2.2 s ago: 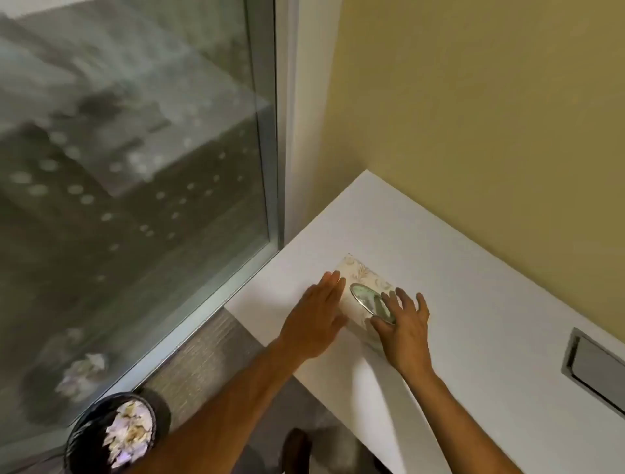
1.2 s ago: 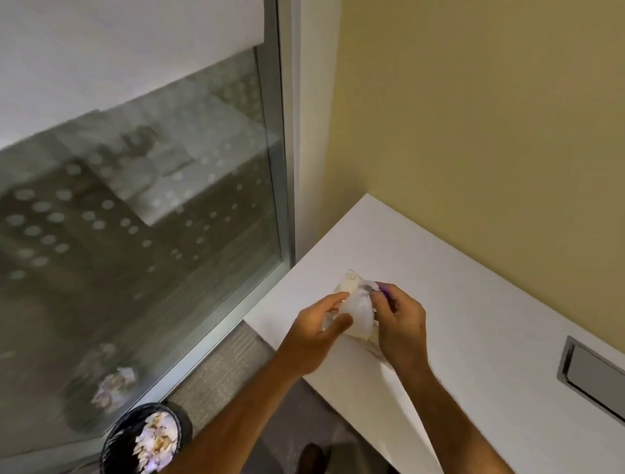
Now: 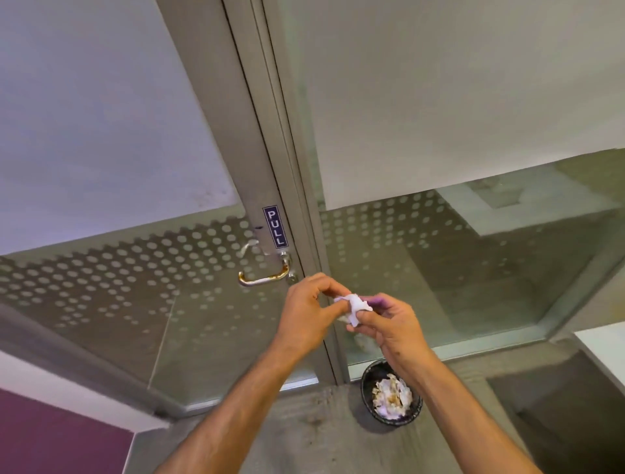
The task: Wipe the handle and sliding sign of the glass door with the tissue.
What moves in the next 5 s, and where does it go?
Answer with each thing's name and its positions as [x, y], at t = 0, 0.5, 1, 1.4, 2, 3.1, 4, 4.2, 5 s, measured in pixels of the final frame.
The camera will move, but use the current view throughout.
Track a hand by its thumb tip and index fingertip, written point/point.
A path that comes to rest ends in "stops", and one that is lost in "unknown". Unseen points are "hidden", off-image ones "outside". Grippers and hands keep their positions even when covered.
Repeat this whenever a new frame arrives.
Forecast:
white tissue: [355, 307] [286, 253] [270, 229] [264, 224] [292, 263] [279, 267] [242, 279] [234, 275] [233, 273]
left hand: [346, 305]/[349, 299] [234, 235]/[249, 204] [242, 225]/[262, 198] stops
right hand: [355, 316]/[354, 304] [285, 256]/[287, 246] [270, 229]/[270, 231] [264, 225]/[262, 224] [297, 258]/[299, 257] [281, 271]/[277, 264] [250, 285]/[245, 281] [243, 288]/[236, 279] [234, 267]/[231, 266]

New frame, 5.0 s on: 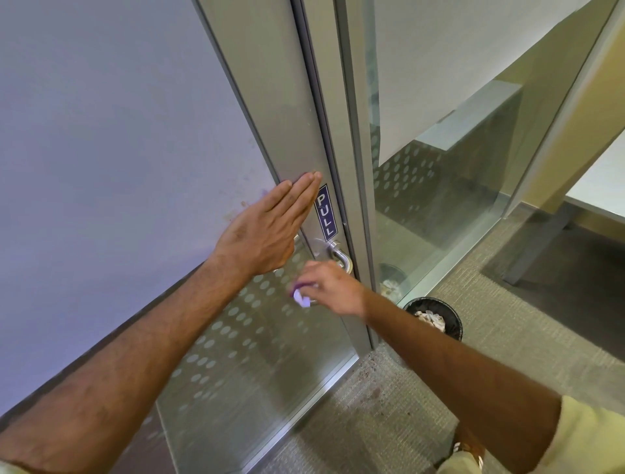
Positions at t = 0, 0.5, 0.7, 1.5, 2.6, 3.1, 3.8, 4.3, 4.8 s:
white tissue: [302, 297] [317, 252] [323, 257] [349, 280] [300, 295] [362, 269] [330, 280] [311, 245] [331, 259]
right hand: [299, 289]/[293, 291] [320, 251]/[321, 249] [327, 252]/[327, 250] [349, 287]/[354, 278] [296, 294]/[291, 292] [362, 270]/[365, 264] [339, 277]/[329, 276] [318, 248]/[313, 245] [339, 254]/[330, 252]

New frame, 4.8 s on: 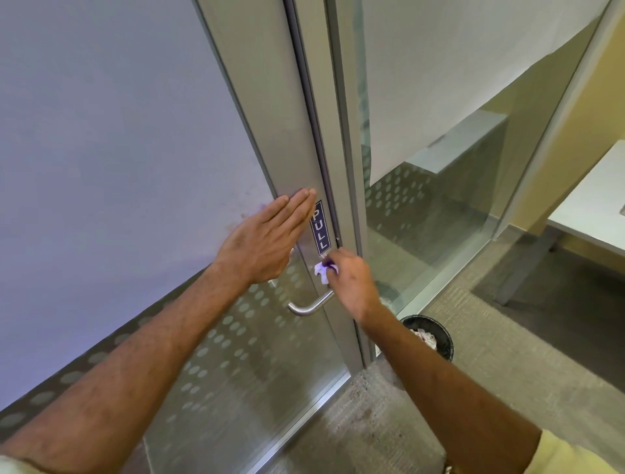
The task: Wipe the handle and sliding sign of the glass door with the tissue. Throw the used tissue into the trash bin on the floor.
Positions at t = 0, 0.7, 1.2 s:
white tissue: [323, 271] [421, 282] [438, 321]
left hand: [289, 239]/[310, 194] [402, 297]/[379, 265] [412, 327]/[396, 314]
right hand: [331, 266]/[323, 265] [428, 275]/[421, 277] [447, 319]/[435, 319]

